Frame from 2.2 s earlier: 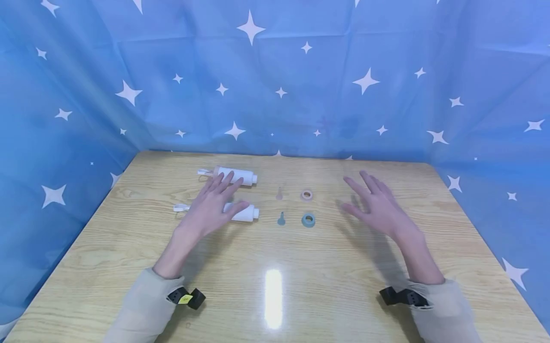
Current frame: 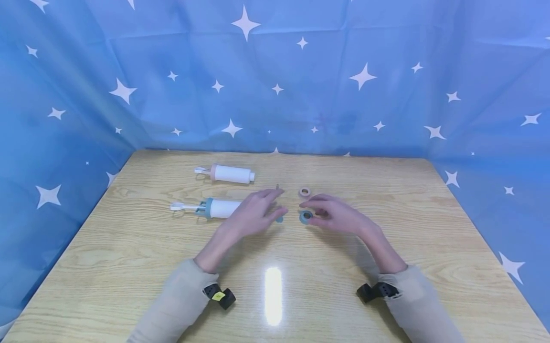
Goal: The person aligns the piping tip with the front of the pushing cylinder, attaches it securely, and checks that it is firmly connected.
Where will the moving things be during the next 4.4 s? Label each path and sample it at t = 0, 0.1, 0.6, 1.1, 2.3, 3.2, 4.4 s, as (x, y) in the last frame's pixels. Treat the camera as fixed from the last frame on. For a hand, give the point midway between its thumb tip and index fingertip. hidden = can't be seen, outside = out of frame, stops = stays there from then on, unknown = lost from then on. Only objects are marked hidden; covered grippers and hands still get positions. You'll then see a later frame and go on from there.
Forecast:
long teal piping tip: (279, 218) (279, 218) hidden hidden hidden (284, 207) (292, 203)
teal coupler ring: (306, 217) (306, 217) (307, 217) (307, 219) (308, 220) (311, 205) (309, 202)
left hand: (292, 200) (293, 200) (296, 206) (295, 211) (293, 219) (293, 211) (298, 204)
right hand: (311, 214) (310, 215) (312, 218) (312, 218) (316, 222) (318, 208) (318, 206)

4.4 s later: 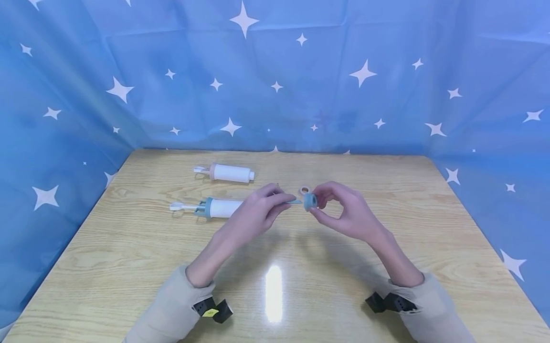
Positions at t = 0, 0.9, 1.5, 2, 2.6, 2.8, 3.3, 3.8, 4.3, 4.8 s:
long teal piping tip: (293, 202) (293, 207) (297, 206) (302, 203) (315, 204) (315, 204) (315, 207) (315, 208) (316, 210) (318, 215)
teal coupler ring: (309, 201) (303, 207) (306, 204) (309, 201) (306, 205) (306, 206) (304, 209) stops
right hand: (319, 205) (313, 207) (316, 205) (319, 205) (316, 207) (316, 208) (313, 210) (313, 212) stops

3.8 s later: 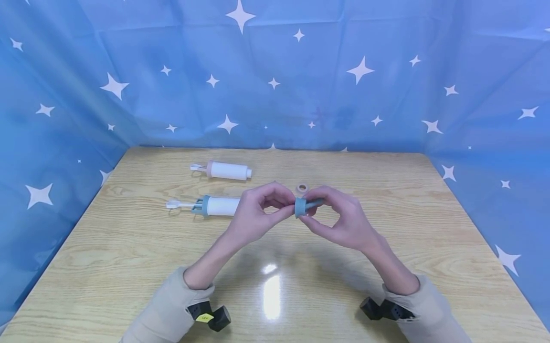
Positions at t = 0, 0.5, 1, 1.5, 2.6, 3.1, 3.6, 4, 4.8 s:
left hand: (302, 206) (302, 206) (302, 208) (303, 209) (300, 202) (290, 195) (278, 189) (271, 190) (259, 194)

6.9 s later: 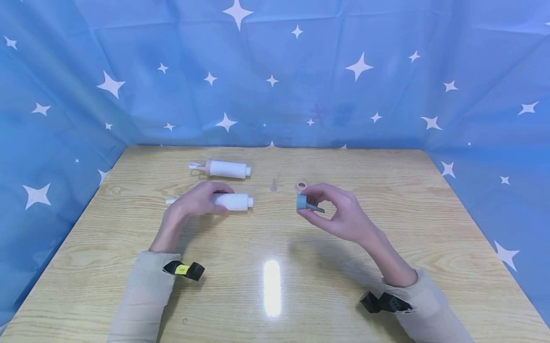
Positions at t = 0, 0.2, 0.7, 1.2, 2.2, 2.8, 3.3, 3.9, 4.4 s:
white piping cylinder with teal collar and plunger: (225, 201) (225, 200) (230, 196) (237, 194) (252, 208) (253, 209) (255, 211) stops
left hand: (236, 204) (238, 203) (244, 199) (253, 198) (272, 212) (274, 212) (276, 211) stops
right hand: (308, 204) (308, 203) (309, 203) (309, 204) (303, 211) (304, 211) (306, 211) (308, 212) (310, 215)

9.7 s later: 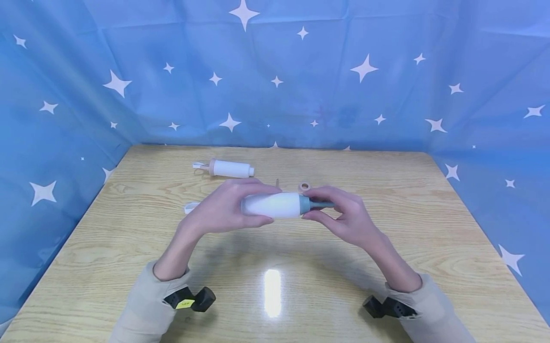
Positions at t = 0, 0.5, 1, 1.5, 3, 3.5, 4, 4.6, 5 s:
white piping cylinder with teal collar and plunger: (260, 206) (260, 206) (261, 205) (261, 205) (264, 204) (268, 203) (268, 200) stops
long teal piping tip: (320, 204) (321, 204) (321, 203) (319, 203) (318, 203) (321, 199) (323, 196) (327, 194) (322, 197)
teal coupler ring: (304, 204) (305, 204) (306, 203) (305, 204) (307, 202) (311, 199) stops
left hand: (282, 210) (283, 210) (283, 210) (283, 209) (284, 206) (288, 205) (279, 204) (273, 202) (271, 201)
right hand: (312, 207) (313, 207) (313, 205) (309, 206) (310, 202) (313, 200) (314, 197) (320, 197) (325, 199)

